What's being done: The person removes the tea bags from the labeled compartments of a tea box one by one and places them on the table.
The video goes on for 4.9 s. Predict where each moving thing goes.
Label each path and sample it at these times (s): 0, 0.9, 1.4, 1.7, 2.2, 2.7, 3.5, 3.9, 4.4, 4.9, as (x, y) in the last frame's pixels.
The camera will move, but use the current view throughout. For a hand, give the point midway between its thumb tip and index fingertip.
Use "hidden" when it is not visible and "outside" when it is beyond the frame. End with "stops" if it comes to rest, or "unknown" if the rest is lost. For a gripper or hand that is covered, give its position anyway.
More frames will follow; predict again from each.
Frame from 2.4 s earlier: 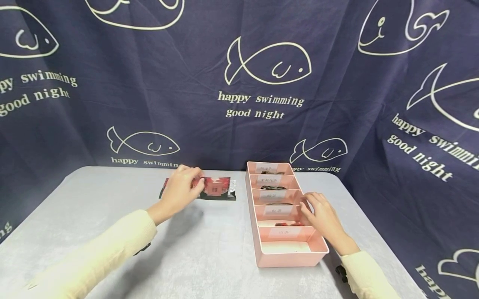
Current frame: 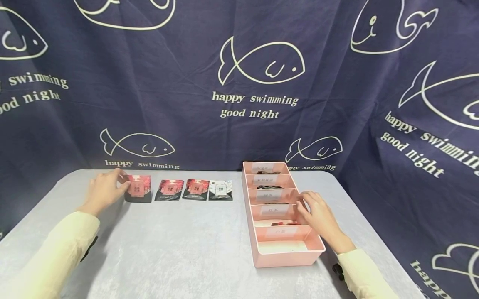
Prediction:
left hand: (129, 180) (136, 177) (164, 180) (184, 187) (217, 202) (249, 213) (275, 225) (278, 226) (279, 227) (278, 222)

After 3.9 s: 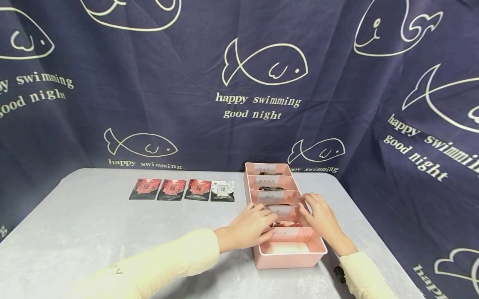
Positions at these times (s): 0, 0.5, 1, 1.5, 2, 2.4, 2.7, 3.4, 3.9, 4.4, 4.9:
red and black tea bag: (285, 224) (285, 224) (285, 222) (284, 216) (280, 204) (267, 193) (249, 191) (231, 207) (226, 217) stops
left hand: (280, 228) (281, 228) (280, 223) (276, 210) (273, 197) (259, 184) (241, 182) (224, 198) (220, 207) stops

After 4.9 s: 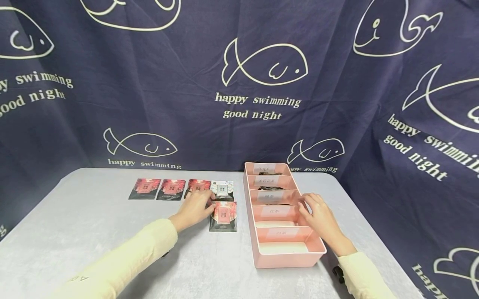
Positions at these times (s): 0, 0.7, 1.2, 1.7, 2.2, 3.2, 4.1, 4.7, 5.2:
green and black tea bag: hidden hidden hidden hidden hidden (278, 203) (277, 198) (274, 194) (266, 187)
left hand: (219, 203) (224, 198) (243, 197) (265, 201) (272, 205) (272, 206) (270, 197) (268, 183) (260, 177)

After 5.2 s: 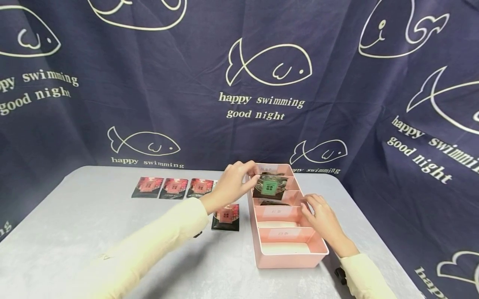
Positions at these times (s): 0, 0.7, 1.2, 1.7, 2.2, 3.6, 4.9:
green and black tea bag: (269, 187) (233, 187) (209, 200) (199, 207) (199, 211) (194, 211) (194, 211)
left hand: (263, 177) (221, 175) (200, 188) (188, 196) (186, 198) (203, 194) (263, 198)

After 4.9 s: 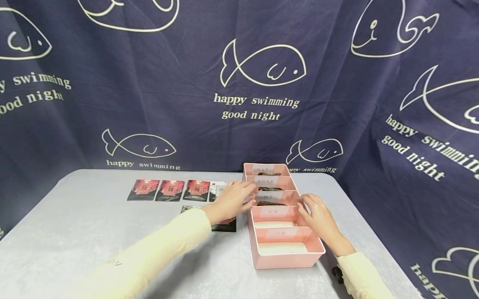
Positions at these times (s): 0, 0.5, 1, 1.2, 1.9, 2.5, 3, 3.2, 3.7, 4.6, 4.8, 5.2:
green and black tea bag: (271, 203) (271, 203) (271, 203) (271, 203) (271, 203) (269, 199) (267, 193) (267, 186) (251, 184) (188, 195) (176, 197) (162, 210)
left hand: (260, 199) (267, 200) (270, 202) (270, 203) (267, 200) (266, 194) (264, 183) (262, 178) (246, 173) (181, 186) (169, 188) (154, 198)

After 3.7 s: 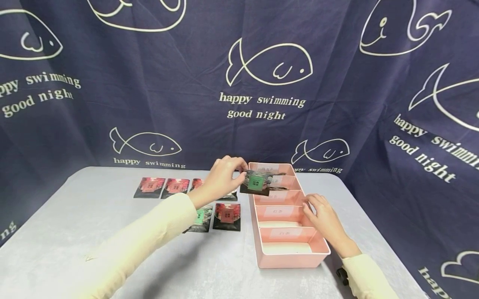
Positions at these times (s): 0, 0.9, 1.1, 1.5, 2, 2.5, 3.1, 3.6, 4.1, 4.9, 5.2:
green and black tea bag: (256, 183) (194, 193) (181, 195) (168, 208) (165, 213) stops
left hand: (250, 172) (187, 184) (174, 186) (160, 196) (160, 200) (163, 202) (164, 201) (182, 197) (207, 194) (247, 192) (259, 188)

